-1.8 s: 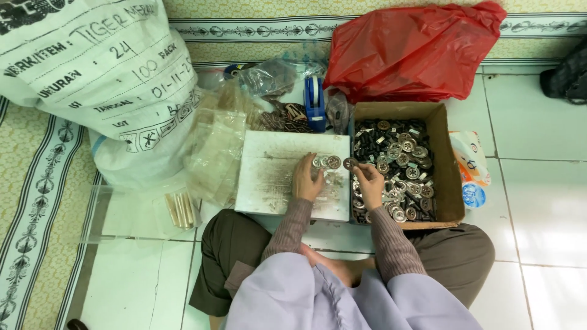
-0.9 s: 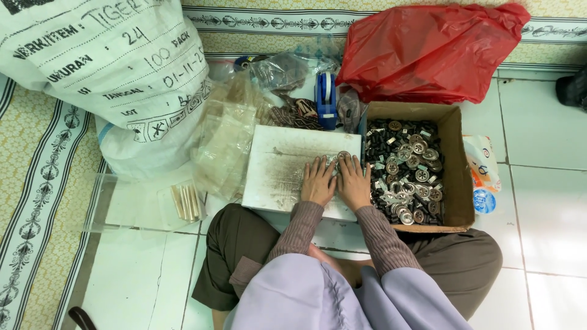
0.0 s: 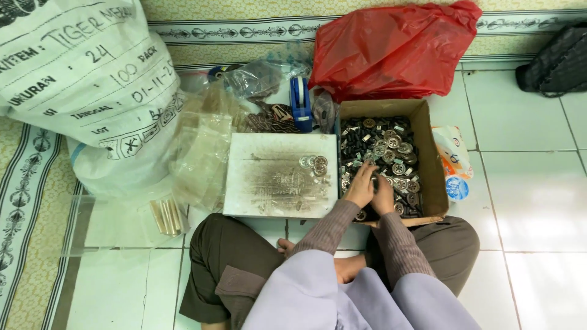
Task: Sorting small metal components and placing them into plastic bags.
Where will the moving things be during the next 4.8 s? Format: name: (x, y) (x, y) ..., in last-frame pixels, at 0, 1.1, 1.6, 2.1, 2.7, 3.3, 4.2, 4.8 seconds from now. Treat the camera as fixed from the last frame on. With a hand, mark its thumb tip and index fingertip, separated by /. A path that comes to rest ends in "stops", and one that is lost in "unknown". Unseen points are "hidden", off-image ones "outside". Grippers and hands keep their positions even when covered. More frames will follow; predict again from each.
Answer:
round metal component: hidden hidden hidden (364, 178) (368, 174) (339, 168) (322, 166) (316, 169)
left hand: (371, 182)/(378, 166) (355, 184)/(354, 168) (353, 196)/(355, 184) (353, 196)/(355, 178) (367, 176)/(366, 173) (337, 172)/(332, 171) (302, 176)/(301, 174) (306, 175)/(297, 164)
right hand: (368, 187)/(375, 174) (363, 186)/(370, 176) (364, 189)/(367, 181) (364, 188)/(369, 176) (372, 177)/(373, 172) (340, 174)/(342, 166) (325, 167)/(324, 163) (321, 165)/(319, 160)

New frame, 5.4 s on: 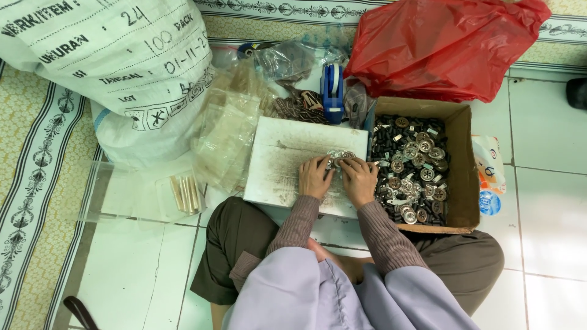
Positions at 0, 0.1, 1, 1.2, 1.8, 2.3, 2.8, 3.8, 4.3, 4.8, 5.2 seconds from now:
round metal component: hidden hidden hidden hidden (397, 185) (398, 184) (394, 190) (396, 182) (384, 172) (346, 173) (346, 173)
left hand: (334, 169)/(329, 155) (334, 168)/(329, 156) (353, 164)/(351, 154) (399, 194)/(404, 178) (376, 201)/(380, 182) (373, 200)/(375, 183) (384, 190)/(383, 181) (400, 181)/(400, 175) (383, 173)/(379, 168) (342, 179)/(338, 166) (340, 180)/(338, 168)
right hand: (344, 166)/(339, 162) (343, 169)/(338, 163) (404, 183)/(415, 175) (390, 201)/(402, 182) (398, 194)/(405, 178) (398, 187)/(406, 178) (392, 194)/(397, 186) (399, 186)/(403, 187) (390, 177)/(389, 175) (354, 177)/(353, 169) (352, 175)/(356, 164)

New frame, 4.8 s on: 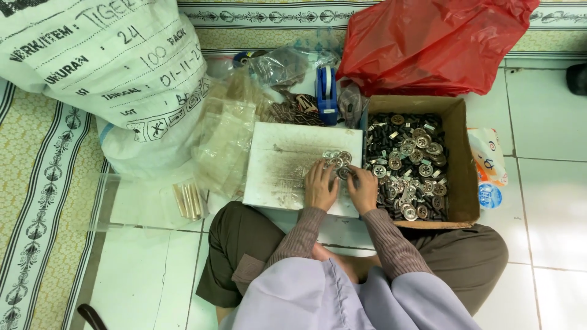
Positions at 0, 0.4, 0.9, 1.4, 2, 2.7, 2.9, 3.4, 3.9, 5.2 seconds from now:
round metal component: hidden hidden hidden hidden (398, 181) (398, 175) (397, 173) (395, 175) (399, 176) (334, 171)
left hand: (338, 177)/(334, 164) (336, 178)/(334, 166) (334, 176)/(333, 166) (395, 189)/(399, 179) (381, 194)/(380, 186) (388, 174)/(388, 171) (390, 175)/(390, 173) (391, 180)/(390, 168) (397, 176)/(399, 174) (330, 177)/(329, 160)
right hand: (350, 175)/(349, 167) (348, 173)/(351, 161) (352, 173)/(353, 164) (395, 189)/(405, 175) (396, 187)/(399, 174) (403, 179)/(404, 170) (400, 176)/(404, 169) (403, 178)/(407, 174) (405, 178)/(405, 174) (342, 177)/(338, 166)

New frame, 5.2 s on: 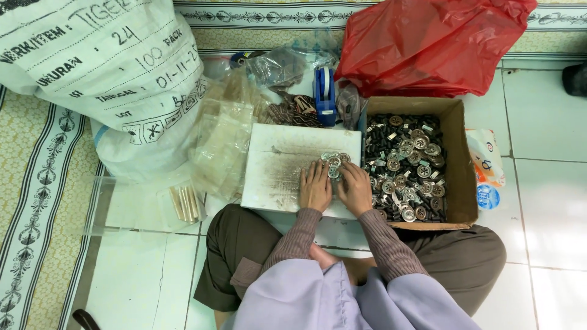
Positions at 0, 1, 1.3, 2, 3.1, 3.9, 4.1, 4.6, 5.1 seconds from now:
round metal component: hidden hidden hidden hidden (404, 184) (398, 183) (401, 186) (403, 188) (403, 199)
left hand: (329, 179)/(328, 162) (338, 174)/(332, 155) (412, 185)/(419, 165) (379, 200)/(378, 188) (401, 184)/(401, 182) (394, 181)/(392, 182) (398, 183)/(395, 183) (399, 185)/(399, 184) (403, 205)/(400, 204)
right hand: (341, 179)/(337, 168) (383, 175)/(387, 163) (396, 199)/(410, 182) (394, 198)/(395, 193) (412, 184)/(414, 178) (403, 188)/(406, 182) (407, 188)/(414, 183) (412, 194)/(425, 189) (421, 206)/(442, 190)

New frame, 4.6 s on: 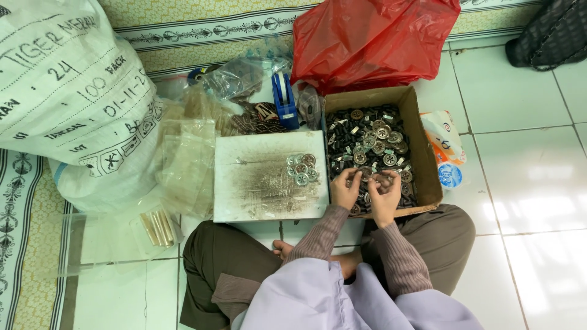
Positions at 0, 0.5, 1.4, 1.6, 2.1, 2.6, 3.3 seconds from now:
round metal component: (363, 174) (357, 184) (337, 193) (338, 188) (330, 197) (290, 180) (297, 179)
small metal clip piece: hidden (368, 184) (402, 187) (382, 181) hidden hidden hidden
left hand: (359, 171)/(360, 171) (357, 190)/(355, 189) (330, 195)/(335, 192) (335, 194)/(336, 187) (327, 199)/(326, 197) (287, 182)/(284, 179) (293, 178)/(291, 174)
right hand: (372, 179)/(383, 172) (373, 188)/(390, 170) (400, 191)/(405, 184) (378, 187)/(383, 177) (337, 197)/(336, 187) (314, 172)/(307, 164) (305, 180)/(307, 163)

